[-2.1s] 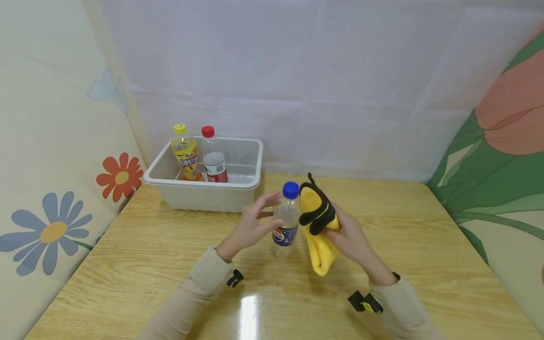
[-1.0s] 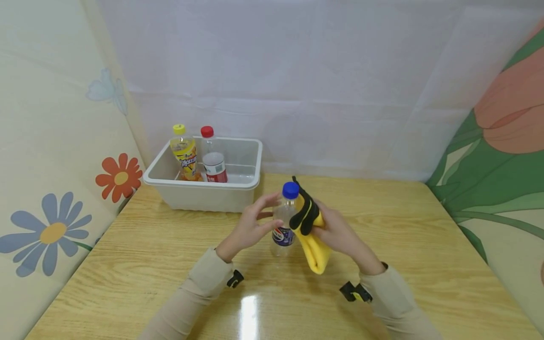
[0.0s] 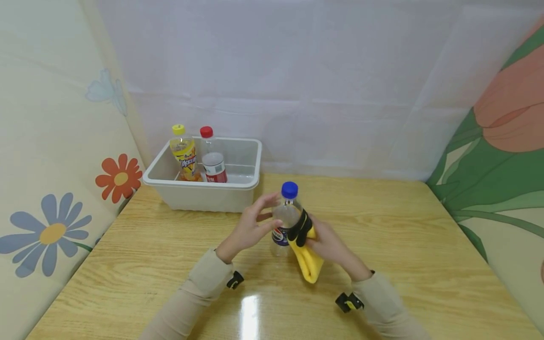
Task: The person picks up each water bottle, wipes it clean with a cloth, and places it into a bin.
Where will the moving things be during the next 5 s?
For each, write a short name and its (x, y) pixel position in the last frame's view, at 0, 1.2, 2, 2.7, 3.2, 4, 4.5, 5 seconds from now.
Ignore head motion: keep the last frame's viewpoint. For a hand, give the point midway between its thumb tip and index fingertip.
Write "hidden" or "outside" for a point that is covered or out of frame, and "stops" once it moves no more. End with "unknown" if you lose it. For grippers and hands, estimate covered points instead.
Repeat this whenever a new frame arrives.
yellow cloth with black trim: (305, 245) (305, 253) (307, 255) (314, 253) (319, 241) (322, 227) (317, 224) (315, 228)
right hand: (305, 229) (303, 235) (305, 238) (312, 235) (322, 229) (329, 215) (322, 208) (316, 210)

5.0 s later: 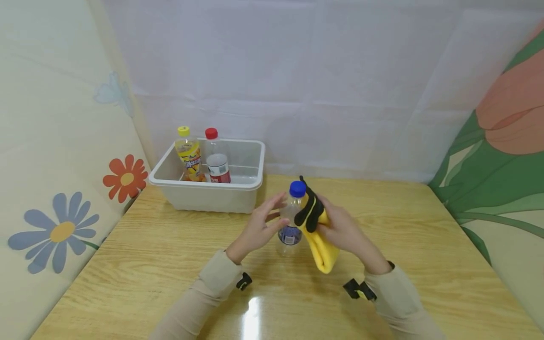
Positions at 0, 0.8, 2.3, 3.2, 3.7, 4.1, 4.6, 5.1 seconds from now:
yellow cloth with black trim: (317, 228) (313, 239) (312, 252) (309, 254) (312, 254) (316, 250) (320, 236) (321, 225)
right hand: (318, 210) (315, 220) (311, 231) (308, 235) (309, 235) (316, 233) (326, 223) (329, 212)

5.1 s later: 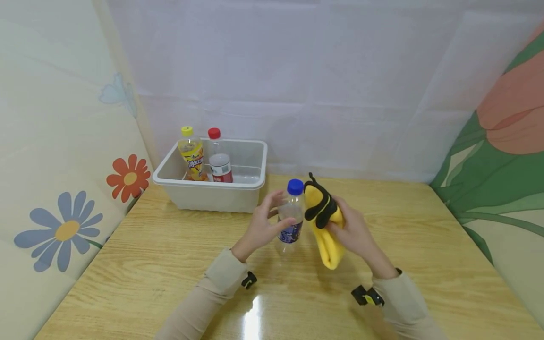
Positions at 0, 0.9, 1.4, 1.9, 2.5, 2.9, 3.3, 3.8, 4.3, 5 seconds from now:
yellow cloth with black trim: (324, 224) (318, 222) (317, 229) (313, 240) (312, 251) (314, 250) (330, 246) (348, 249) stops
right hand: (332, 212) (318, 207) (316, 212) (314, 222) (310, 231) (311, 231) (329, 230) (346, 239) (346, 241) (336, 247)

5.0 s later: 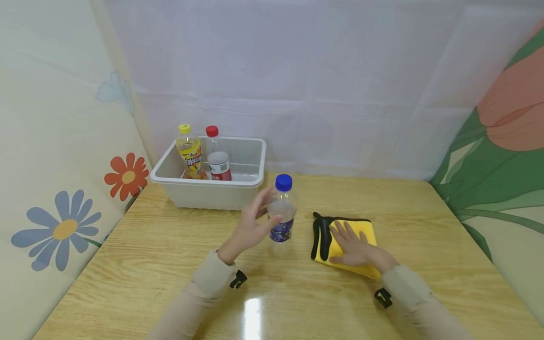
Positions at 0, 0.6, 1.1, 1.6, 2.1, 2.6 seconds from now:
clear bottle with blue cap: (281, 214) (259, 208) (240, 194) (231, 183) (223, 167) (222, 137)
left hand: (281, 202) (254, 192) (234, 177) (225, 165) (216, 147) (213, 114)
right hand: (335, 244) (328, 234) (305, 208) (279, 191) (262, 182) (260, 183)

